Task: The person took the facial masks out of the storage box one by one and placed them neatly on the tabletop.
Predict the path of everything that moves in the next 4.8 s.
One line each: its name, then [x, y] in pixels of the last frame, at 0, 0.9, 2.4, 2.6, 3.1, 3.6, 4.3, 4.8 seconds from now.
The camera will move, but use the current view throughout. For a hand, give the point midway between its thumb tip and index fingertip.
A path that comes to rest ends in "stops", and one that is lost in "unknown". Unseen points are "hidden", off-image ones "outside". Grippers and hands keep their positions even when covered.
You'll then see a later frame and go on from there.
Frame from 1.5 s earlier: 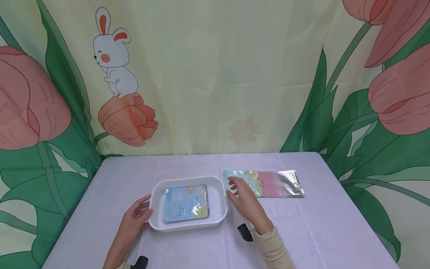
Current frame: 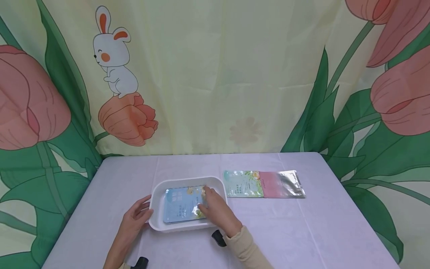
blue mask packet with yellow flowers: [186, 204] [186, 204] [180, 208] [181, 208] [180, 207] [181, 206] [191, 198] [202, 190]
right hand: [203, 197] [203, 204] [198, 202] [195, 203] [194, 200] [196, 194] [207, 186] [219, 180]

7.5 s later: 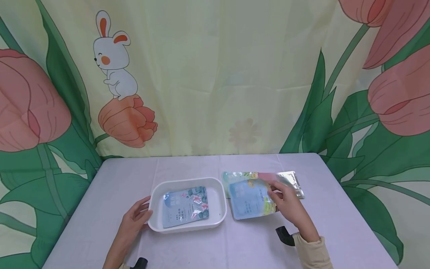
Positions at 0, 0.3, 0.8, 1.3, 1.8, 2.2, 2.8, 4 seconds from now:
blue mask packet with yellow flowers: [252, 199] [251, 203] [249, 207] [248, 212] stops
right hand: [269, 189] [267, 192] [266, 196] [265, 203] [261, 205] [263, 202] [248, 195] [220, 192]

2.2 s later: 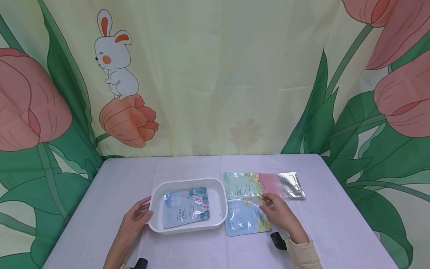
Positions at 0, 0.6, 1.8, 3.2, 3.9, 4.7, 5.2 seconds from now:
right hand: [264, 203] [249, 196] [221, 193] [203, 199] [202, 202] [198, 206] [194, 204]

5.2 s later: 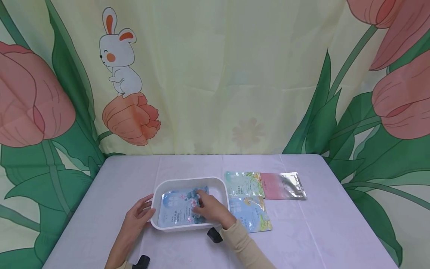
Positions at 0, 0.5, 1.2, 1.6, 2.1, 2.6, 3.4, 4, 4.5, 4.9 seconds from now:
blue mask packet with pink flowers: [182, 208] [182, 207] [191, 205] [202, 201] [221, 195] [239, 191] [265, 191] [277, 200] [281, 204] [283, 206]
right hand: [195, 203] [199, 200] [206, 195] [217, 189] [237, 185] [256, 181] [285, 183] [296, 192] [301, 196] [303, 198]

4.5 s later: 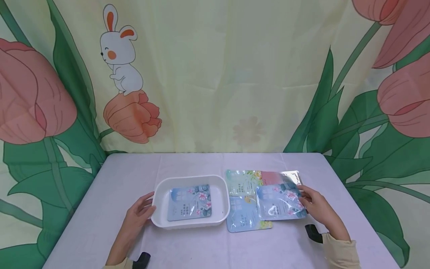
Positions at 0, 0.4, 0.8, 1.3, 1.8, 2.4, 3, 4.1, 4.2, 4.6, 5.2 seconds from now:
right hand: [301, 195] [303, 197] [307, 200] [305, 200] [290, 188] [270, 181] [249, 180] [221, 187] [218, 188] [211, 192] [207, 193]

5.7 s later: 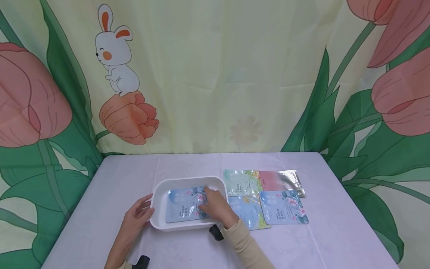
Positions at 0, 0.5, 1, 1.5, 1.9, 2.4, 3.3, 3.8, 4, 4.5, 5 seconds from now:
blue mask packet with pink flowers: [188, 204] [183, 207] [181, 208] [185, 208] [188, 206] [196, 203] [216, 202] [231, 201] [235, 200] [243, 203] [251, 210]
right hand: [203, 198] [201, 199] [196, 202] [199, 198] [203, 195] [212, 190] [234, 188] [250, 187] [256, 187] [264, 189] [270, 195]

